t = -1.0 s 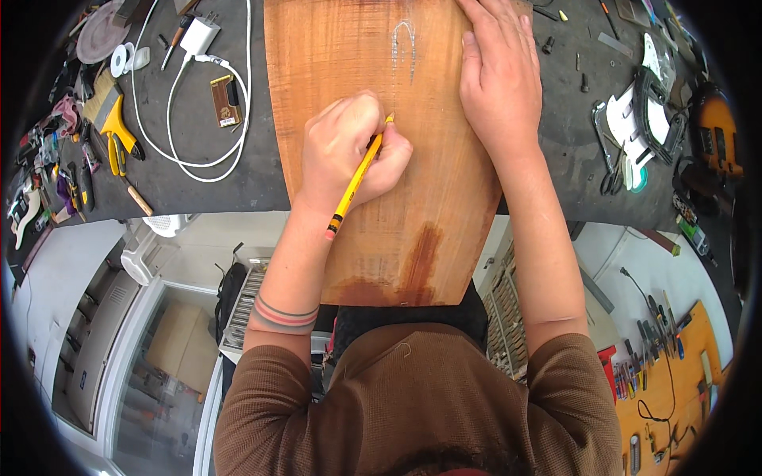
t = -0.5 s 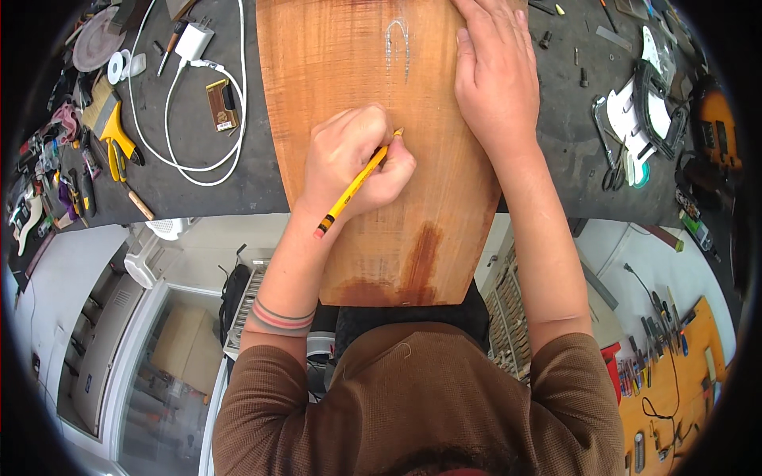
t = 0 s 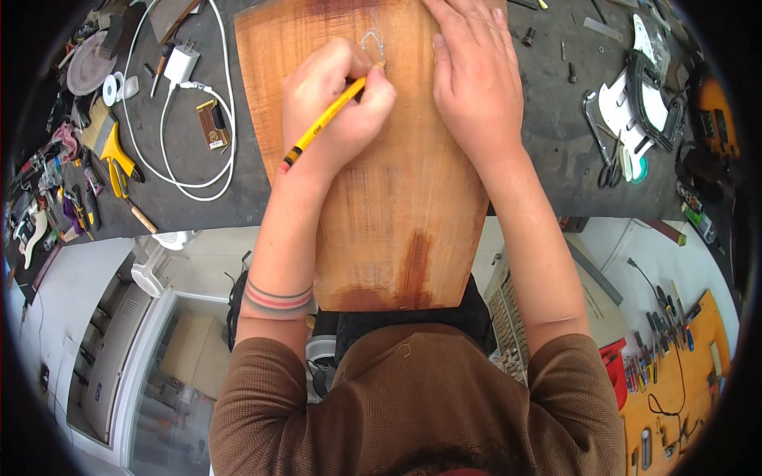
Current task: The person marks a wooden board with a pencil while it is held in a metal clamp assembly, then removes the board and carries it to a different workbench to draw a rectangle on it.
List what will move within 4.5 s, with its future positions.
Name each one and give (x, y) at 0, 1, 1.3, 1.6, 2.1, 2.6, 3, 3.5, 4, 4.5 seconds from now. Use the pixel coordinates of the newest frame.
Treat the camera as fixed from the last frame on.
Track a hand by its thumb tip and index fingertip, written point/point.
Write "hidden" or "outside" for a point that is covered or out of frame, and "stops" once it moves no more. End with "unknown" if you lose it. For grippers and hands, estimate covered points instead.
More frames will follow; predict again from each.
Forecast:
yellow pencil: (327, 115) (341, 159) (345, 184) (339, 195) (317, 147) (314, 103) (321, 161) (344, 198) (342, 120) (322, 93)
left hand: (375, 73)/(355, 84) (376, 110)/(357, 122) (376, 136)/(360, 147) (371, 150)/(354, 160) (359, 100)/(339, 110) (358, 61)/(336, 71) (357, 113)/(339, 120) (374, 152)/(359, 162) (384, 78)/(362, 84) (363, 44)/(345, 56)

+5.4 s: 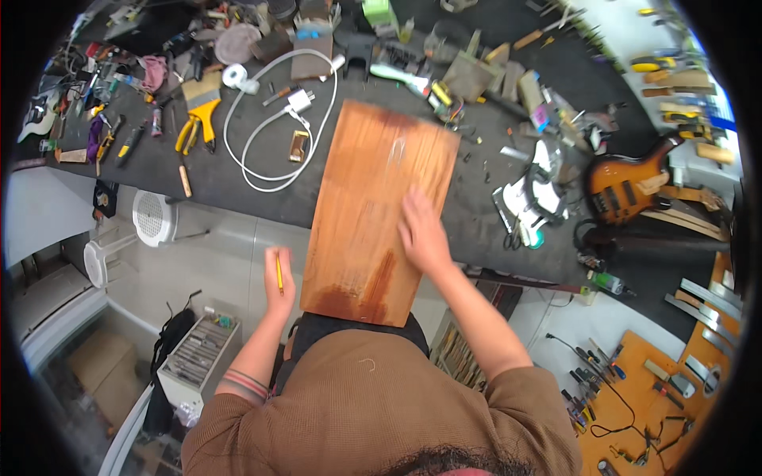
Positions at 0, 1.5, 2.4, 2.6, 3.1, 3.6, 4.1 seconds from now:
yellow pencil: (280, 273) (391, 289) (359, 260) (346, 260) (302, 217) (319, 220) (375, 244)
wooden board: (376, 212) (419, 222) (419, 235) (405, 229) (368, 187) (379, 192) (375, 203)
left hand: (286, 249)/(289, 253) (404, 287)/(391, 285) (371, 248)/(358, 251) (355, 249)/(343, 253) (315, 209)/(306, 213) (329, 216)/(318, 217) (372, 257)/(363, 238)
right hand: (409, 225)/(408, 206) (493, 260)/(479, 255) (496, 261)/(493, 257) (493, 239)/(492, 244) (461, 188)/(468, 199) (472, 193)/(479, 199) (386, 245)/(379, 241)

